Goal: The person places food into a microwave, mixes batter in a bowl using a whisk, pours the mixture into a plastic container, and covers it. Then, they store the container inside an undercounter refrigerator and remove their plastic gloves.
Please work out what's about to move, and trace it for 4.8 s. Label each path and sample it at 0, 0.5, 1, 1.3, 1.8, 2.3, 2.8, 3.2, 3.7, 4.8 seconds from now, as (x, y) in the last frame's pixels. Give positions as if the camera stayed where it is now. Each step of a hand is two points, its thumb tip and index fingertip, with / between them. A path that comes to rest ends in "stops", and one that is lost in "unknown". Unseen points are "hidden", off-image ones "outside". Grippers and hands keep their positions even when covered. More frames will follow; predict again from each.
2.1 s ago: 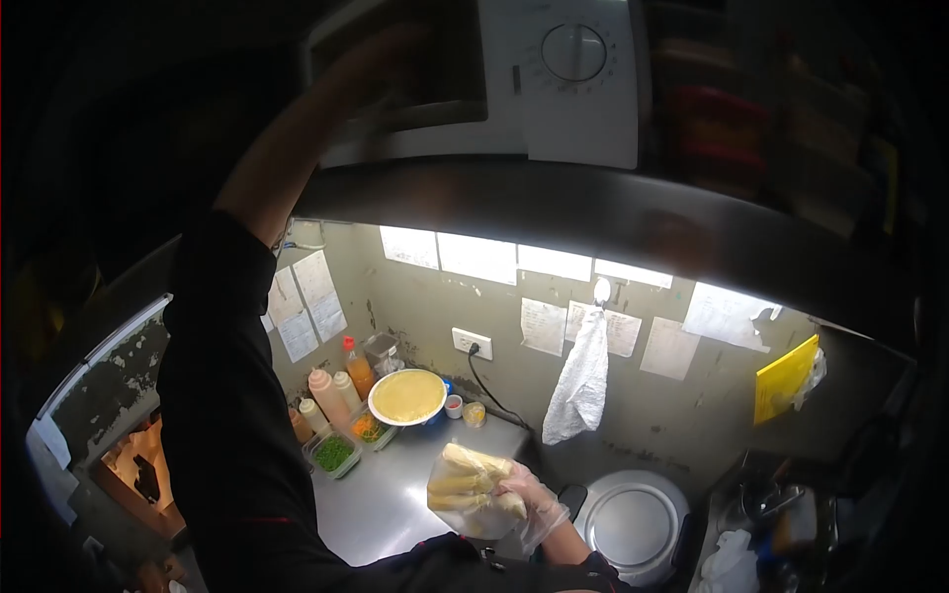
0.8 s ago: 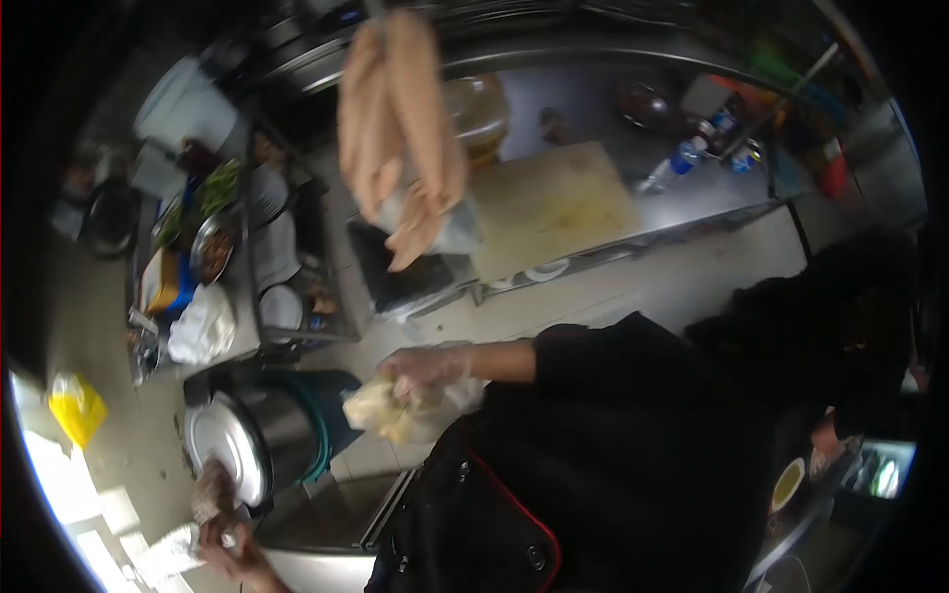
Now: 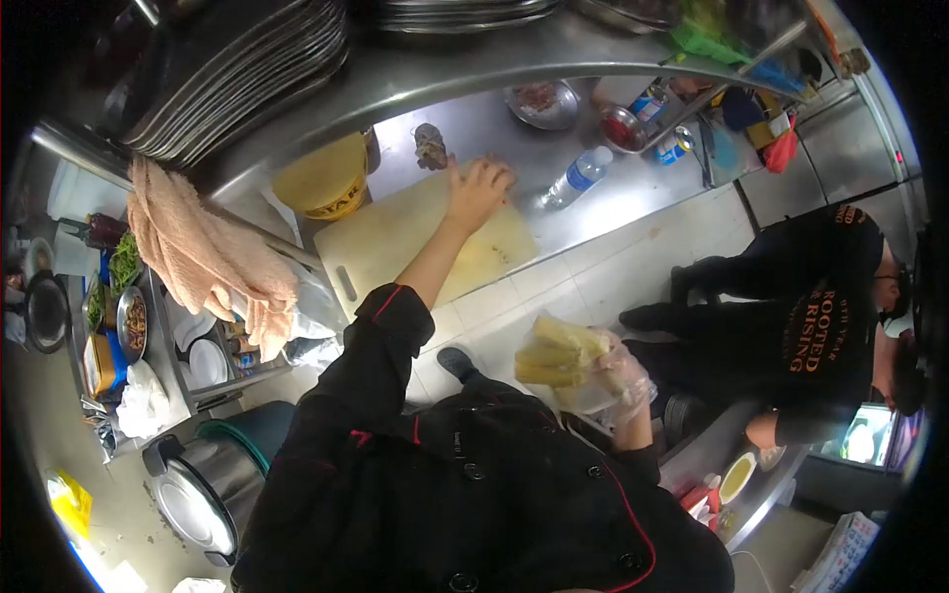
plastic bag of yellow food: (560, 359) (330, 427) hidden hidden hidden hidden hidden hidden hidden hidden
left hand: (500, 202)/(503, 182) (284, 482)/(267, 479) outside outside outside outside outside outside unknown
right hand: (598, 360)/(577, 336) (332, 401)/(306, 391) unknown

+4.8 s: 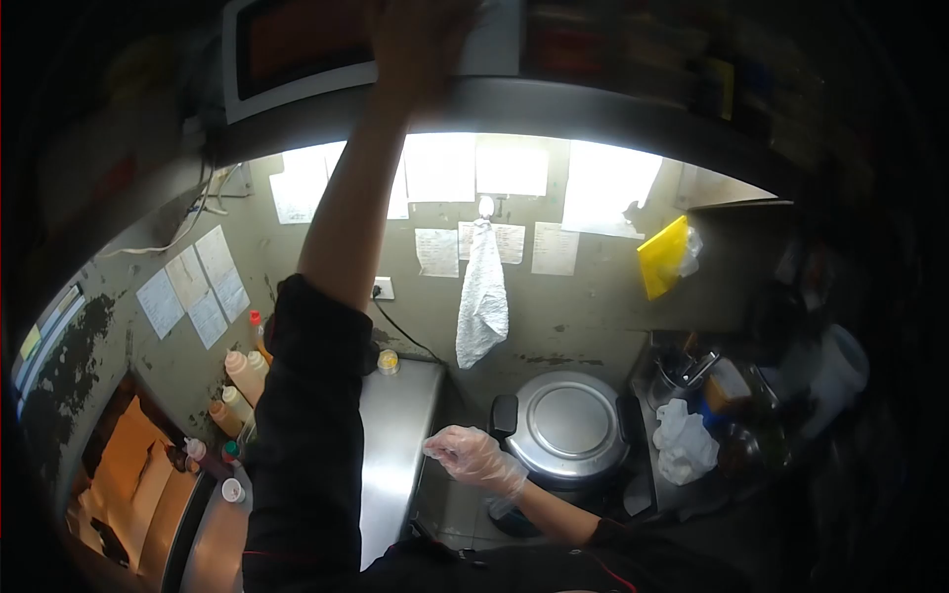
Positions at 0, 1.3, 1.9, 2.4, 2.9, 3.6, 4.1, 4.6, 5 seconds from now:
white towel: (482, 299) (482, 299) (486, 289) (461, 317) stops
whisk with wooden handle: outside outside outside outside outside outside outside (272, 592) (261, 590)
left hand: (482, 16)/outside (349, 525)/(348, 511) (478, 337)/(472, 335) (441, 408)/(418, 401) outside outside outside outside outside
right hand: (438, 451)/(431, 446) (397, 523)/(401, 520) (539, 479)/(536, 481) (428, 438)/(414, 443) (299, 591)/(282, 573) outside outside outside outside/(252, 592)

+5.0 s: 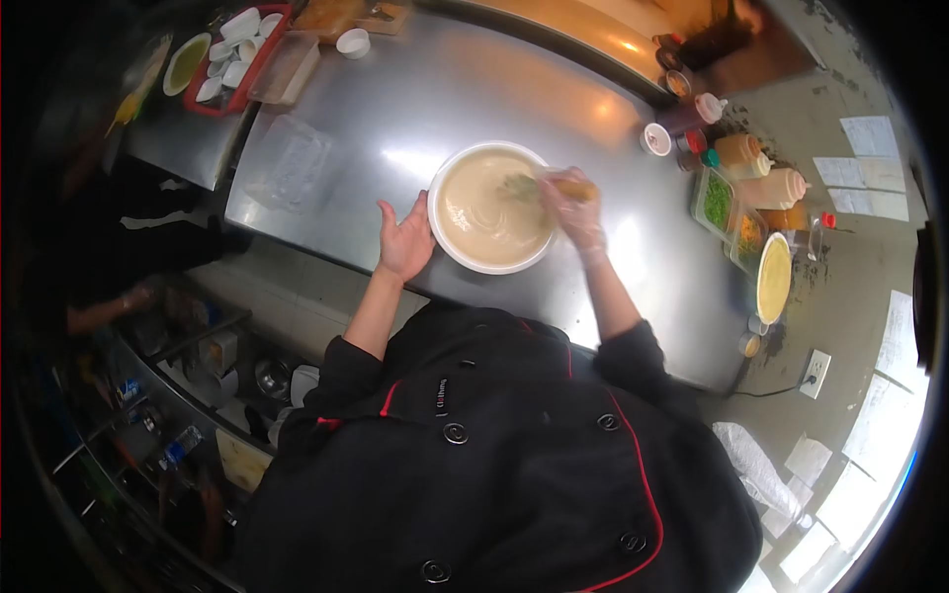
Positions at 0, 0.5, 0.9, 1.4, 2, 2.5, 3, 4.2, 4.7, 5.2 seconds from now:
whisk with wooden handle: (543, 188) (516, 214) (513, 216) (531, 228) (534, 239) (502, 255) (505, 221) (515, 202) (518, 240) (489, 249)
left hand: (374, 197)/(432, 192) (380, 193)/(441, 186) (380, 191)/(440, 187) (392, 193)/(439, 183) (396, 204)/(438, 194) stops
right hand: (540, 182)/(544, 185) (513, 208)/(519, 205) (510, 219)/(516, 215) (541, 228)/(550, 219) (544, 222)/(546, 234) (506, 264)/(521, 258) (521, 226)/(532, 227) (529, 209)/(531, 210) (526, 238)/(535, 235) (502, 241)/(508, 239)

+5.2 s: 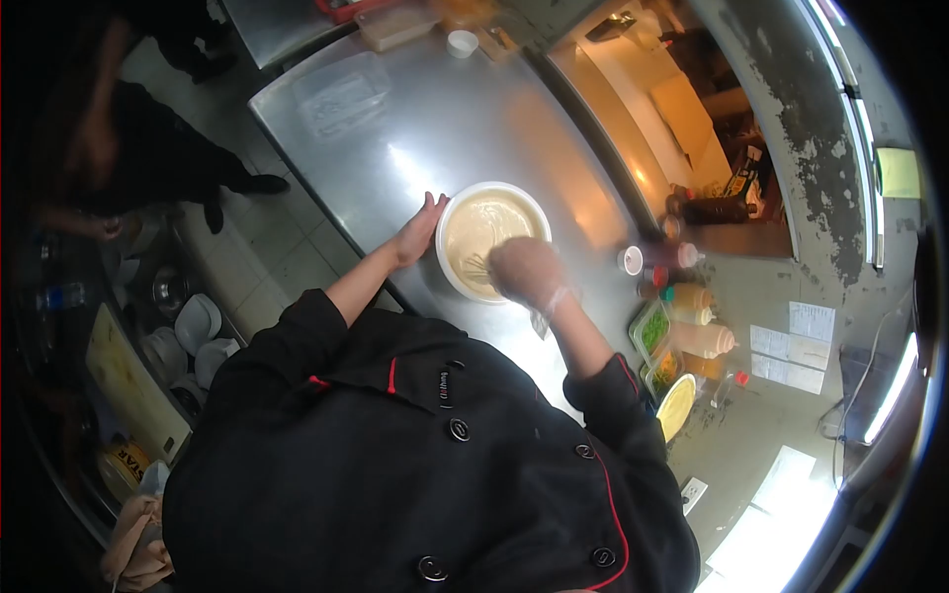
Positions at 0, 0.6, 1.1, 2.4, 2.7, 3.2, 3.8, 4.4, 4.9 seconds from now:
whisk with wooden handle: (489, 271) (498, 192) (542, 261) (534, 253) (528, 209) (474, 242) (515, 285) (524, 244) (499, 276)
right hand: (506, 270)/(508, 272) (508, 183)/(507, 174) (557, 264)/(557, 264) (541, 246)/(550, 250) (547, 190)/(545, 192) (483, 244)/(491, 245) (528, 281)/(533, 284) (530, 261)/(533, 266) (513, 280)/(516, 283)

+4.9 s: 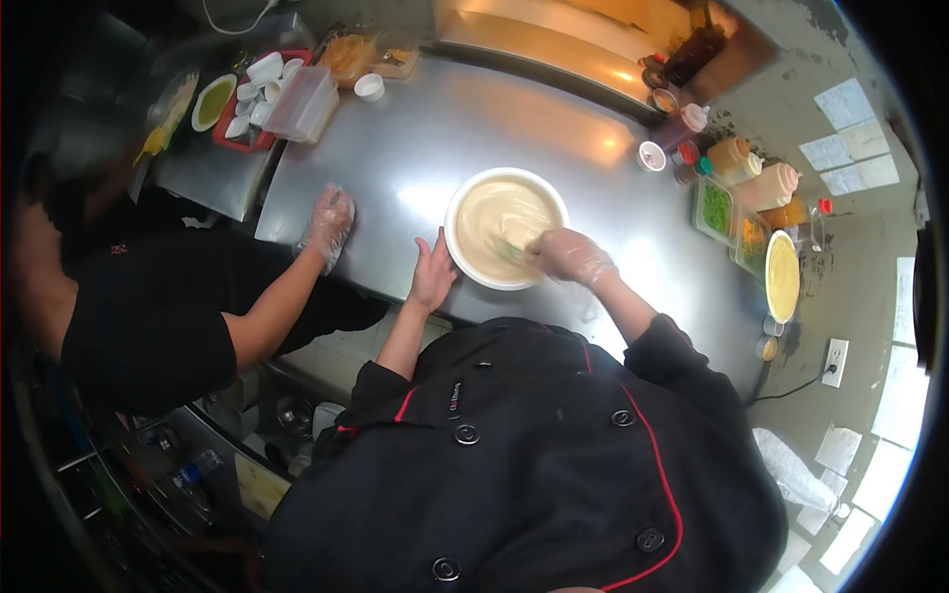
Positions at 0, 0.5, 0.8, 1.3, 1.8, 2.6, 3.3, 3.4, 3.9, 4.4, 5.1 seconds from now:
whisk with wooden handle: (523, 256) (539, 254) (523, 234) (520, 243) (536, 251) (532, 257) (534, 260) (533, 260) (539, 267) (510, 248) (536, 246)
clear plastic container: (301, 104) (301, 104) (301, 104) (298, 104) (324, 124) (404, 185) (417, 193) stops
clear plastic lid: (295, 99) (295, 99) (295, 99) (293, 100) (321, 117) (400, 179) (414, 92) (478, 94) (634, 286) stops
right hand: (536, 252)/(543, 252) (552, 250)/(553, 247) (533, 235)/(539, 231) (528, 248)/(533, 242) (545, 256)/(549, 247) (542, 263)/(547, 256) (541, 266)/(546, 258) (541, 268)/(545, 258) (536, 277)/(545, 274) (529, 246)/(535, 249) (547, 238)/(551, 241)

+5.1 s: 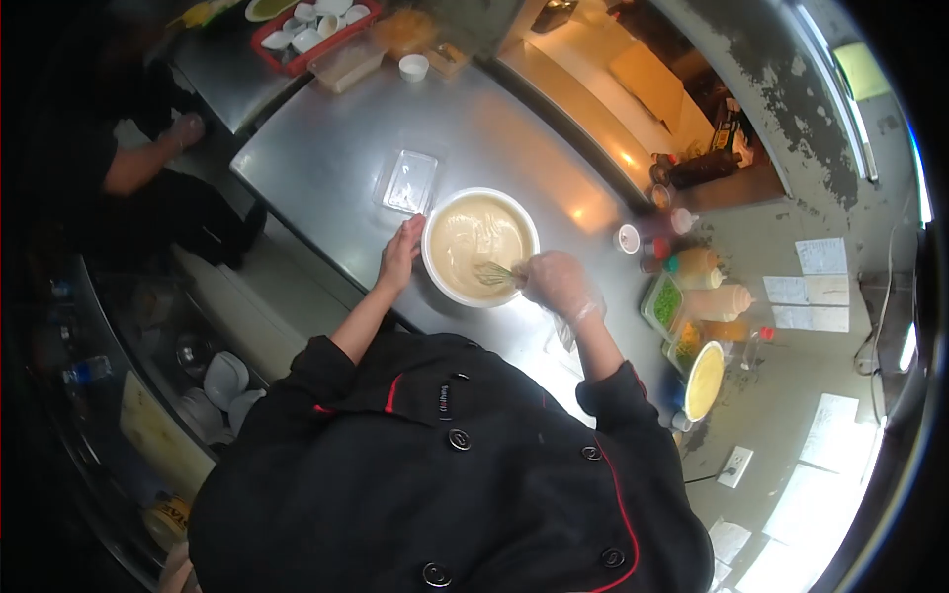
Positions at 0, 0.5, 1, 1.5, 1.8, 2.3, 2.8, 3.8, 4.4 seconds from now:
whisk with wooden handle: (509, 276) (466, 204) (524, 234) (477, 229) (494, 269) (485, 246) (507, 248) (523, 252) (521, 279)
left hand: (404, 219)/(416, 215) (397, 219)/(413, 210) (396, 221)/(413, 211) (389, 221)/(411, 210) (384, 229)/(407, 216) (419, 245)/(430, 248) (420, 242)/(427, 244) (404, 241)/(416, 232) (409, 243)/(421, 240)
right hand: (522, 273)/(523, 277) (495, 184)/(464, 193) (553, 241)/(543, 228) (488, 234)/(489, 231) (497, 263)/(505, 264) (494, 253)/(501, 256) (519, 253)/(522, 259) (532, 255)/(535, 256) (537, 271)/(541, 269)

